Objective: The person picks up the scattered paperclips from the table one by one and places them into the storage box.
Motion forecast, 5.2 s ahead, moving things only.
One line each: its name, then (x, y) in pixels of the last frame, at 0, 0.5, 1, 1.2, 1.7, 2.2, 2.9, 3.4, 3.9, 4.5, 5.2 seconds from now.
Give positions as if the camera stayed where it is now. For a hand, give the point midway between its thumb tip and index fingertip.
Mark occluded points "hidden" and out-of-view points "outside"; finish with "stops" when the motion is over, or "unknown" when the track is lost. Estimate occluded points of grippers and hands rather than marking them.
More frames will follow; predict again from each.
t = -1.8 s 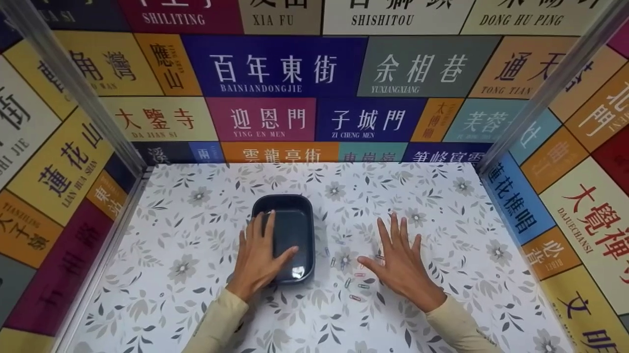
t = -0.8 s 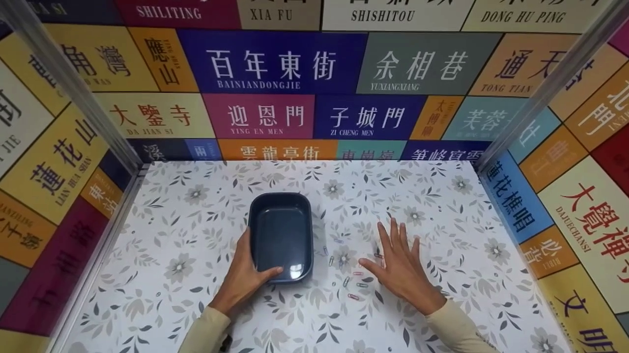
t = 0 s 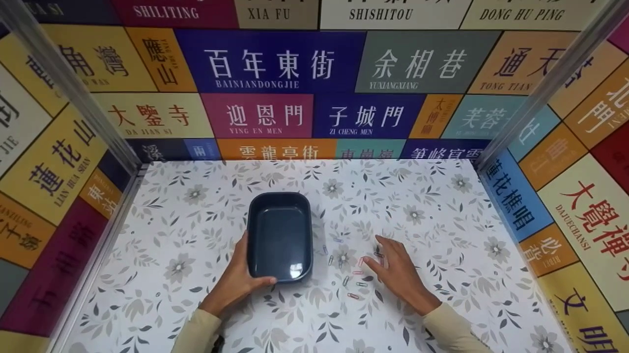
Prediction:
dark paperclip: (376, 258) (376, 258) (377, 256) (377, 255) (377, 255) (378, 255) (372, 250) (352, 244) (339, 245) (327, 243) (315, 246)
right hand: (376, 243) (380, 250) (382, 252) (383, 251) (386, 252) (388, 253) (381, 248) (361, 242) (349, 244) (337, 240) (326, 242)

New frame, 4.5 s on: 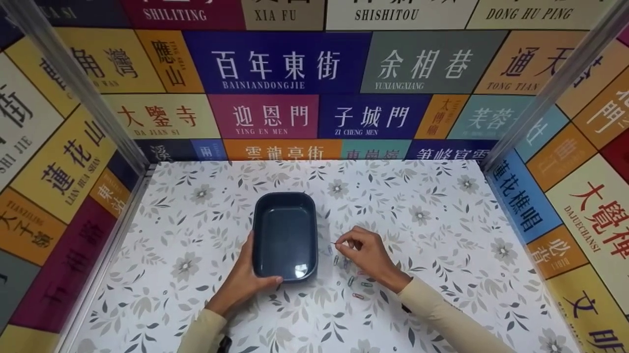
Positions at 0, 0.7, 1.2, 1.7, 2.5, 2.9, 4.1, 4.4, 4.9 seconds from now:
dark paperclip: (332, 243) (321, 246) (312, 249) (306, 254) (295, 259) (291, 261) hidden hidden hidden
right hand: (342, 240) (331, 242) (322, 245) (315, 249) (305, 255) (300, 257) (286, 261) (283, 268) (284, 267)

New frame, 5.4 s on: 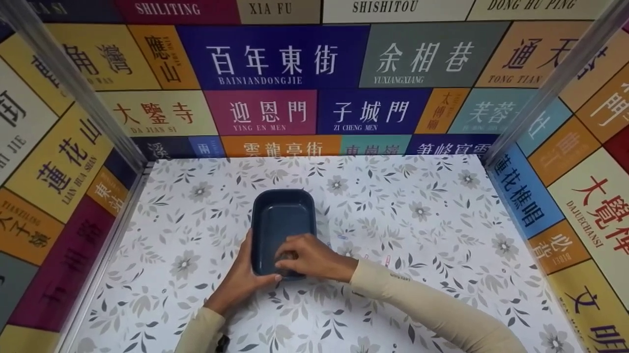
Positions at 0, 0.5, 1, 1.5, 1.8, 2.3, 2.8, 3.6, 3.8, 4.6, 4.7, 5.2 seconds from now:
right hand: (282, 257) (301, 264) (321, 262) (338, 259) (344, 254) (352, 252) (350, 253) (351, 257) (354, 257) (352, 252) (351, 253) (341, 252)

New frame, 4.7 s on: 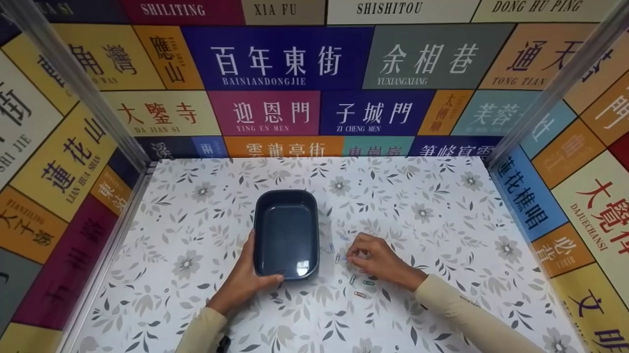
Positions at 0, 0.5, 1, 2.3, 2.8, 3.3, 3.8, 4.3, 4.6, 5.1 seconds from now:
blue paperclip: (344, 258) (335, 257) (324, 259) (304, 259) (297, 257) (292, 258) (289, 258) hidden hidden hidden
right hand: (353, 255) (343, 253) (333, 254) (312, 255) (305, 252) (300, 253) (298, 254) (294, 252) stops

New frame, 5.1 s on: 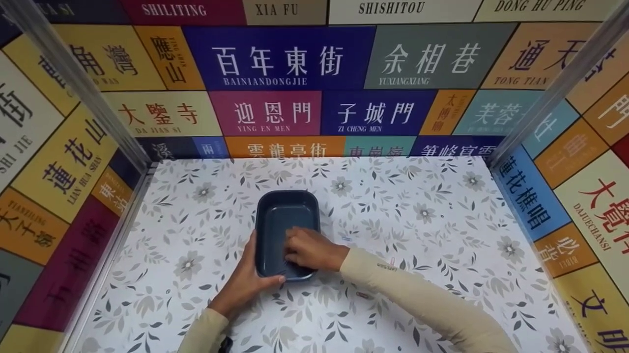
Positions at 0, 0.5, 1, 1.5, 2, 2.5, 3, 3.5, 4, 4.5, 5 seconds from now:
right hand: (293, 253) (296, 246) (310, 249) (327, 251) (354, 248) (372, 246) (383, 244) (393, 246) (397, 250) (397, 254) (398, 255)

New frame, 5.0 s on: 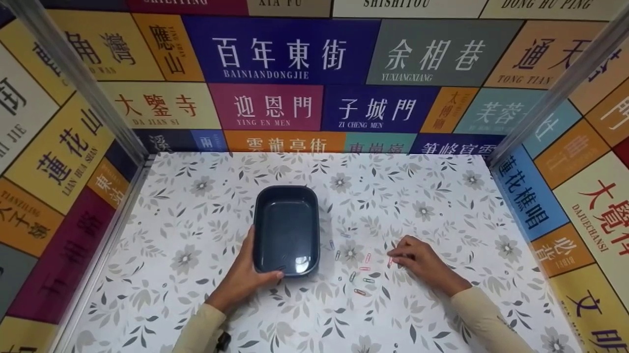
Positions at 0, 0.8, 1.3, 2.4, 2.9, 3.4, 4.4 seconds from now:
red paperclip: (389, 262) (389, 259) (388, 255) (386, 255) (387, 254) (385, 253) (377, 247)
right hand: (396, 253) (398, 256) (398, 254) (397, 253) (397, 252) (396, 251) (387, 244)

